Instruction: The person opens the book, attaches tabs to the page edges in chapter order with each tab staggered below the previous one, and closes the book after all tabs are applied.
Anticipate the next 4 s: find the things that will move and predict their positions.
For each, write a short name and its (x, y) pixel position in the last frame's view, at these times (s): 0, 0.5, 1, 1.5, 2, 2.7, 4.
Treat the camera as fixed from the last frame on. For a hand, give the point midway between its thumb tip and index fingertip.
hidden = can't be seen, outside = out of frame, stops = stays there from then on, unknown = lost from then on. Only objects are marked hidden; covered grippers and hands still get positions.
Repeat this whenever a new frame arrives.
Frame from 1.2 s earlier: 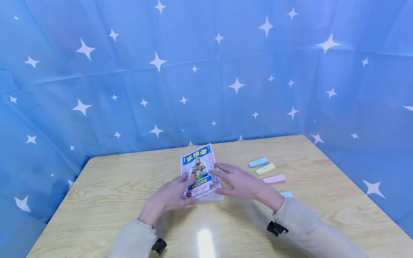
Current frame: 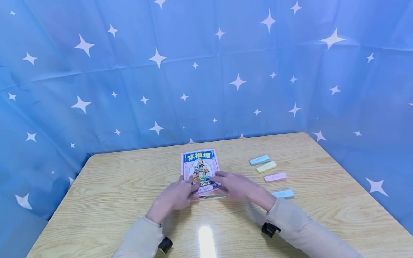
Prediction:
illustrated paperback book: (201, 173) (201, 174) (202, 174) (202, 173) (202, 172) (202, 173) (186, 174)
left hand: (204, 191) (204, 189) (204, 189) (201, 190) (200, 181) (199, 174) (177, 179)
right hand: (217, 187) (218, 186) (218, 188) (217, 186) (216, 170) (208, 181) (190, 187)

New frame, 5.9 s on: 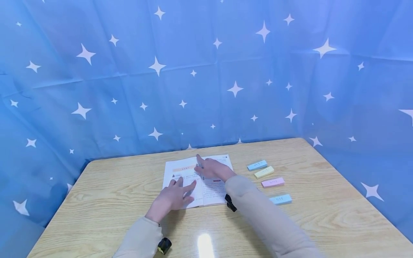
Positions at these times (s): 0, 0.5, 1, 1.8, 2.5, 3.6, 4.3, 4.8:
blue sticky tab pad: (257, 166) (257, 166) (257, 166) (257, 166) (257, 166) (257, 165) (253, 159) (231, 165)
left hand: (200, 190) (197, 191) (197, 192) (197, 191) (197, 191) (198, 191) (199, 184) (214, 171)
right hand: (201, 161) (200, 164) (202, 172) (205, 205) (220, 183) (263, 166) (260, 162) (240, 167)

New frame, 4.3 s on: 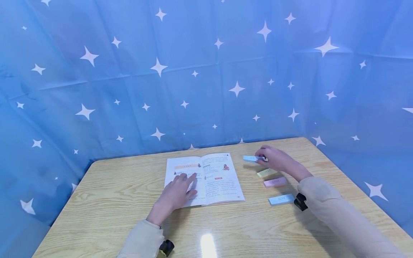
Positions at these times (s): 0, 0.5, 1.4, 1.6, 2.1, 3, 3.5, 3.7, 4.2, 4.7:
blue sticky tab pad: (254, 158) (233, 165) (218, 173) (217, 174) (210, 174) (209, 178) (209, 178) (209, 179) (207, 180) (201, 176)
single blue sticky tab: hidden hidden hidden hidden (224, 151) (231, 156) (232, 157) (231, 157) (230, 159) hidden
left hand: (201, 184) (215, 171) (220, 177) (219, 177) (210, 176) (210, 179) (210, 179) (210, 180) (208, 181) (202, 177)
right hand: (262, 161) (241, 167) (227, 176) (227, 174) (236, 150) (237, 155) (236, 158) (236, 158) (235, 159) (231, 160)

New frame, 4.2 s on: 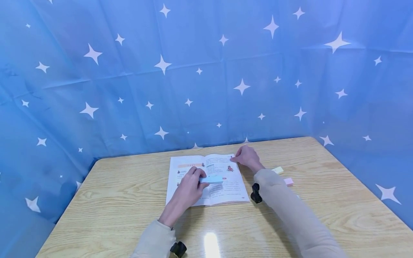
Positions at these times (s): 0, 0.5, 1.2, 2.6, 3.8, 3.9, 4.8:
blue sticky tab pad: (211, 180) (206, 176) (185, 170) (150, 173) stops
left hand: (212, 181) (206, 177) (184, 172) (149, 177) (237, 166) (237, 166) (200, 180)
right hand: (239, 159) (236, 160) (236, 165) (230, 183) (241, 163) (240, 163) (218, 173)

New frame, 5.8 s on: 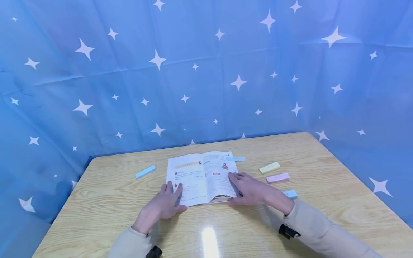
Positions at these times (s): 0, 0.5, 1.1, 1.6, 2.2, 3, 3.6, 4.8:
single blue sticky tab: (236, 159) (234, 163) (196, 164) (163, 165) stops
left hand: (188, 196) (188, 196) (188, 190) (183, 168) (193, 188) stops
right hand: (234, 187) (229, 184) (222, 169) (203, 199) (202, 181) (203, 165) (215, 222) (277, 171)

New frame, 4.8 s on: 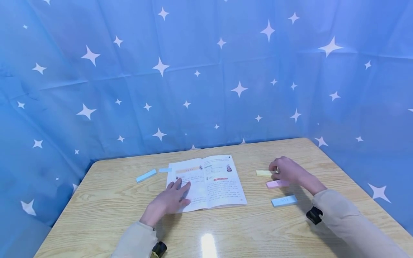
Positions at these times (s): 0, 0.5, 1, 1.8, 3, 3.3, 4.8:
yellow sticky tab pad: (267, 173) (246, 170) (217, 184) (212, 184) (205, 182) (208, 182) hidden
single yellow sticky tab: hidden hidden hidden hidden (220, 170) (227, 158) (235, 160)
left hand: (194, 192) (202, 183) (221, 186) (218, 185) (208, 184) (212, 183) unknown
right hand: (277, 176) (256, 173) (227, 186) (219, 187) (229, 174) (239, 158) (242, 159)

